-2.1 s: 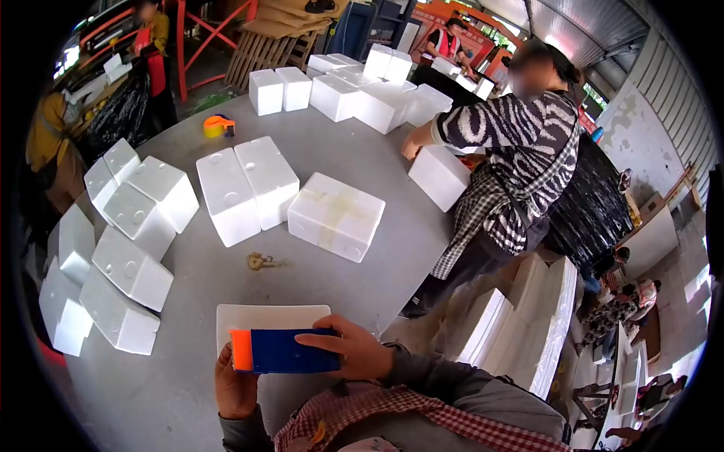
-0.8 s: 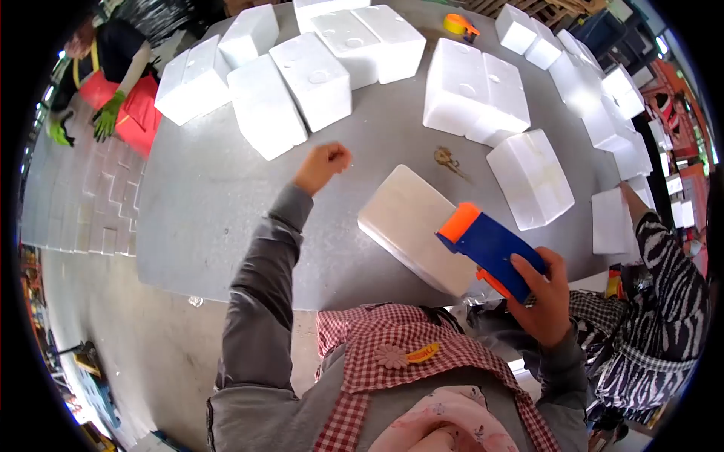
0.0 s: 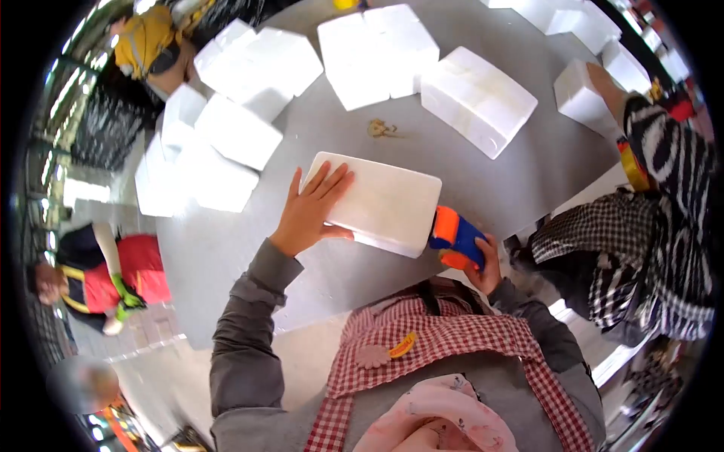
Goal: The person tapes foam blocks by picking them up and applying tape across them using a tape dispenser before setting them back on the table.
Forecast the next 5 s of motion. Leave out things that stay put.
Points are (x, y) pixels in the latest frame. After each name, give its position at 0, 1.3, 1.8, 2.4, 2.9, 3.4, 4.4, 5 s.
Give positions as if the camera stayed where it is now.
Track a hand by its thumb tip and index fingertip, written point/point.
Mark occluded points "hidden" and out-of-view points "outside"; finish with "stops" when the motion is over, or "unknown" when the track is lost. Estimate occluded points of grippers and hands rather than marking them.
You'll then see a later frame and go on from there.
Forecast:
blue and orange tape dispenser: (458, 238) (429, 210) (366, 287) (331, 206) (346, 224) (422, 204) (414, 246) (392, 305)
white foam box: (373, 203) (358, 207) (335, 208) (297, 203) (332, 219) (356, 205) (360, 238) (324, 227)
left hand: (351, 230)/(351, 172) (380, 208)/(363, 180) (318, 212)/(315, 194) (273, 183)/(277, 184) (282, 204)/(275, 182) (283, 193)/(276, 173) (370, 219)/(362, 197) (333, 217)/(311, 192)
right hand: (471, 263)/(478, 238) (436, 239)/(447, 208) (391, 310)/(375, 287) (371, 241)/(332, 213) (378, 245)/(344, 225) (430, 226)/(437, 198) (415, 276)/(427, 249) (415, 313)/(395, 291)

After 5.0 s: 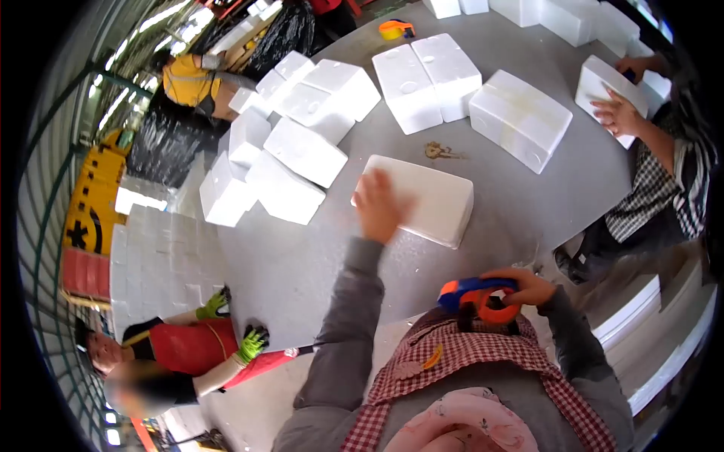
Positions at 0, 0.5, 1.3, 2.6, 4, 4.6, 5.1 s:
blue and orange tape dispenser: (481, 297) (427, 184) (545, 77) (447, 142) (519, 187) (505, 174) (529, 195)
white foam box: (415, 200) (371, 221) (266, 293) (266, 293) hidden hidden hidden
white foam box with yellowish tape: (520, 120) (520, 120) (520, 108) (235, 264) (235, 264) hidden hidden
white foam box: (406, 88) (406, 88) (406, 88) (406, 88) (429, 218) (429, 235) (436, 252)
left hand: (417, 206)/(396, 178) (366, 246)/(382, 229) (488, 178)/(472, 170) (397, 100)/(392, 104) (375, 216)/(374, 215) (411, 219)/(389, 206) (419, 237)/(402, 214)
right hand: (506, 304)/(484, 280) (449, 203)/(433, 186) (561, 78)/(548, 76) (454, 156)/(449, 148) (537, 212)/(516, 195) (517, 202)/(494, 186) (524, 171)/(502, 160)

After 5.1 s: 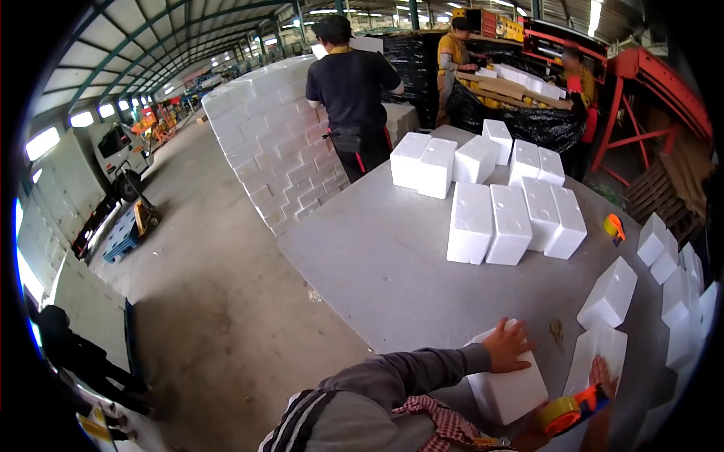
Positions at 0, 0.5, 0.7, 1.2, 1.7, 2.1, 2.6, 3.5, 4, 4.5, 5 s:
blue and orange tape dispenser: (572, 408) (561, 333) (558, 333) (559, 333) (554, 336) (549, 334) (526, 327) (521, 329) (533, 334) stops
white foam box: (506, 379) (499, 372) (498, 375) (500, 375) (492, 373) (493, 373) (493, 364) stops
left hand: (527, 365)/(533, 343) (521, 347)/(529, 328) (521, 336)/(522, 327) (520, 339)/(516, 337) (514, 349)/(512, 344) (512, 339)/(513, 336) (468, 345)/(474, 341) unknown
right hand: (588, 394)/(586, 376) (556, 353)/(552, 338) (556, 355)/(553, 340) (556, 358)/(554, 342) (552, 356)/(547, 340) (544, 353)/(540, 339) (527, 347)/(523, 333) (523, 348)/(530, 334) (534, 353)/(544, 338) stops

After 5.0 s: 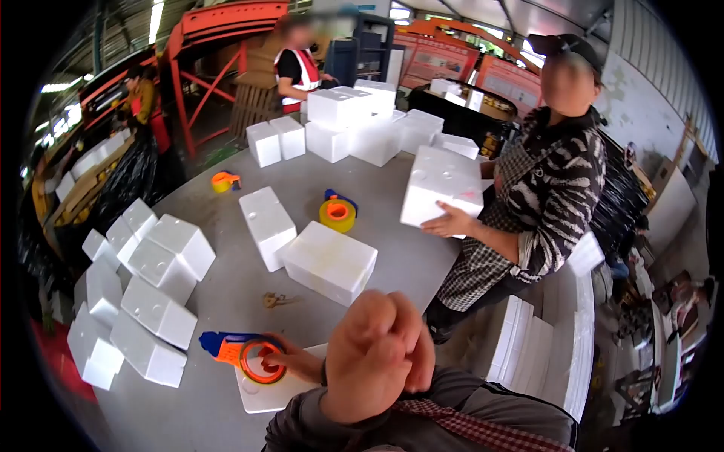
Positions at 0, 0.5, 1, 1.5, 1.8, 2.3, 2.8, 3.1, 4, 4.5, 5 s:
left hand: (397, 347)/(372, 344) outside outside outside unknown

